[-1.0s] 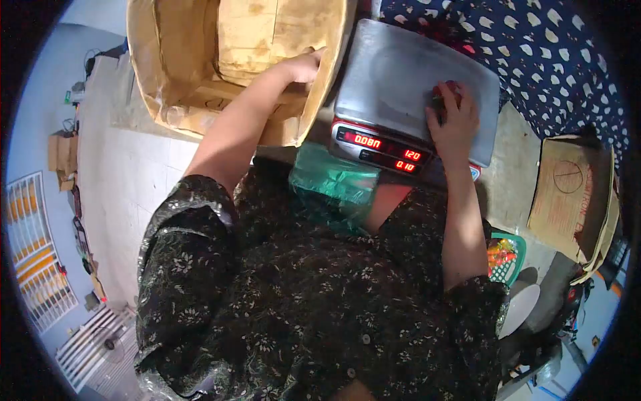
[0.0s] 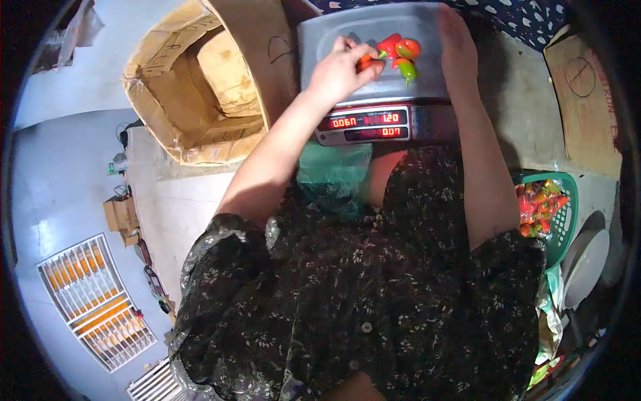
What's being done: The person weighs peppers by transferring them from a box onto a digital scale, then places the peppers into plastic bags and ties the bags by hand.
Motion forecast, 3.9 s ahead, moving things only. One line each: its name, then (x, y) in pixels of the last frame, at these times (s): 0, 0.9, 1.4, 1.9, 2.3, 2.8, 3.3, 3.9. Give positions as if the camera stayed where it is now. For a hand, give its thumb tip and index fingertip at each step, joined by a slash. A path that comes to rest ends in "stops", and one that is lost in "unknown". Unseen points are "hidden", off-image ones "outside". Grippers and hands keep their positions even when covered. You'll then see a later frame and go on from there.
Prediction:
green plastic packet of bags: (335, 177) (336, 160) (332, 166) (330, 163) (332, 170) (333, 158) (326, 153) (341, 168)
left hand: (377, 70)/(372, 53) (321, 197)/(315, 192) (281, 186)/(269, 178) (327, 201)/(319, 188) (316, 181)/(315, 175) (357, 195)/(360, 190) (337, 171)/(334, 164) (344, 171)/(347, 164)
right hand: (445, 21)/(444, 10) (337, 220)/(338, 197) (335, 179)/(341, 177) (326, 179)/(331, 180) (330, 187)/(330, 186) (364, 170)/(364, 162) (338, 168)/(338, 160) (317, 228)/(324, 222)

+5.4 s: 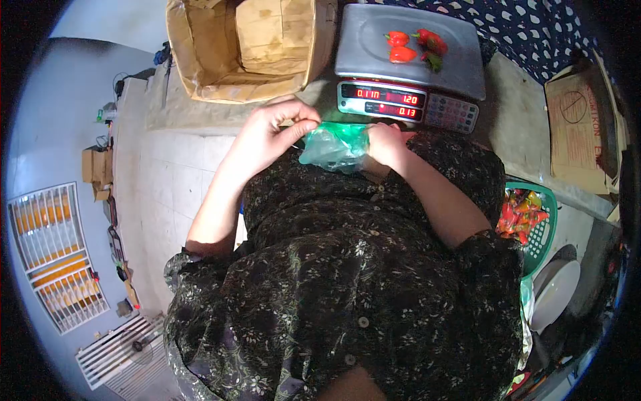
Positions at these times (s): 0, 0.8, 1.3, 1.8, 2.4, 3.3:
green plastic packet of bags: (335, 145) (349, 142) (358, 138) (354, 138) (361, 133) (354, 135)
clear plastic bag: hidden hidden hidden (378, 119) (451, 95) (448, 128)
left hand: (320, 137)/(312, 127) (348, 139)/(347, 132) (363, 131)/(359, 125) (366, 144)/(364, 139) (340, 146)/(343, 142) (342, 174)/(356, 150)
right hand: (363, 146)/(369, 138) (355, 129)/(357, 124) (372, 116)/(376, 115) (410, 95)/(411, 91) (544, 89)/(540, 81) (454, 92)/(451, 93)

